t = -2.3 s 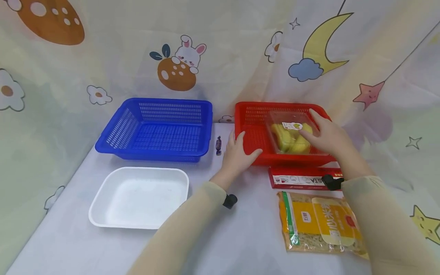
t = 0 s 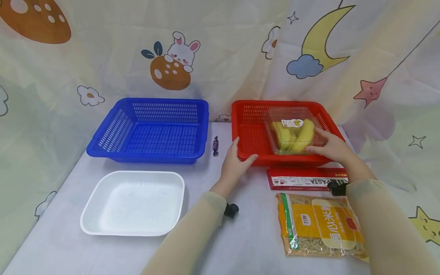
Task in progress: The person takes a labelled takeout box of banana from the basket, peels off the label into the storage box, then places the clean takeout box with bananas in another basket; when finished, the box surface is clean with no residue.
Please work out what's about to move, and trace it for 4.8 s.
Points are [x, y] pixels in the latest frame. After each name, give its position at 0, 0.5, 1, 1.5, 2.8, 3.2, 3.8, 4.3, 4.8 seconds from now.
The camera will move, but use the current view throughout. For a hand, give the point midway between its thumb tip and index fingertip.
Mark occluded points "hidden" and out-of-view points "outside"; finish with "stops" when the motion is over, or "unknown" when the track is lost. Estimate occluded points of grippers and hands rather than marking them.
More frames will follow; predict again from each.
clear plastic box of bananas: [292, 131] [296, 128] [298, 121] [286, 127] [268, 155] [262, 168] [246, 190] [242, 202] [235, 204]
white banana label sticker: [292, 123] [297, 118] [299, 109] [287, 113] [264, 142] [259, 155] [244, 180] [239, 196] [234, 202]
left hand: [249, 146] [249, 146] [249, 133] [246, 122] [232, 129] [223, 149] [209, 184] [208, 208] [207, 217]
right hand: [313, 136] [318, 132] [323, 126] [318, 133] [311, 154] [307, 164] [293, 177] [285, 185] [272, 188]

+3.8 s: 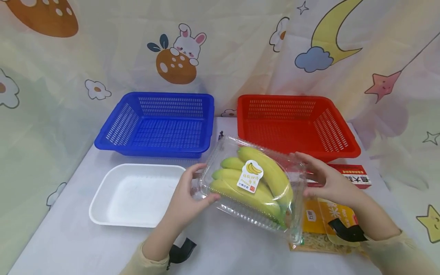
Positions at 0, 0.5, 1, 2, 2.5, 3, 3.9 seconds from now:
clear plastic box of bananas: [252, 186] [248, 198] [241, 199] stops
white banana label sticker: [250, 176] [245, 192] [240, 197] [237, 194] stops
left hand: [214, 179] [214, 203] [212, 212] [210, 209] stops
right hand: [300, 173] [292, 182] [278, 184] [274, 180] [272, 180] [248, 196] [246, 194]

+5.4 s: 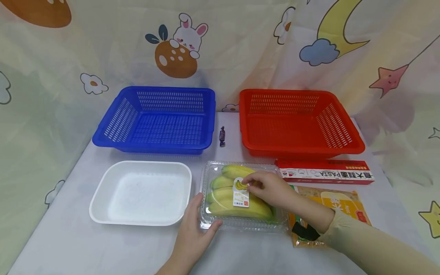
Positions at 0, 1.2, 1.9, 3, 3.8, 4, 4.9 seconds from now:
white banana label sticker: [241, 192] [242, 188] [246, 203] [188, 202] [141, 201] [143, 195] [146, 208]
left hand: [212, 209] [212, 209] [163, 206] [111, 206] stops
right hand: [246, 189] [250, 184] [253, 200] [197, 200] [150, 198] [148, 194] [149, 203]

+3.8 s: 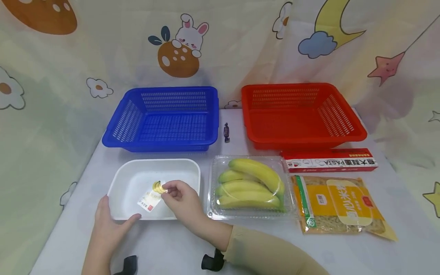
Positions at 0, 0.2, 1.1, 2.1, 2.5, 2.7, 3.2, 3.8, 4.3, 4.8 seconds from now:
right hand: [162, 193] [160, 189] [160, 199] [159, 199] [155, 198] [155, 198] [195, 202] [263, 210] [301, 196] [284, 200]

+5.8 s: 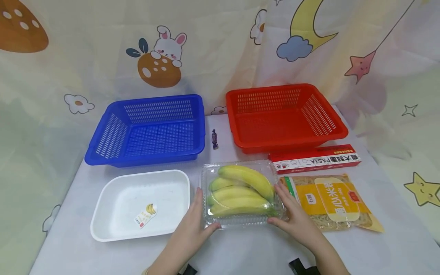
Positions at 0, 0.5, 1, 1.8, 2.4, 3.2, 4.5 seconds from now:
clear plastic box of bananas: [241, 192] [243, 192] [248, 190] [197, 132] [168, 115] [159, 115] [160, 132]
left hand: [211, 208] [214, 208] [214, 208] [153, 155] [130, 127] [128, 118] [134, 134]
right hand: [271, 202] [276, 203] [287, 205] [239, 140] [198, 116] [183, 113] [180, 131]

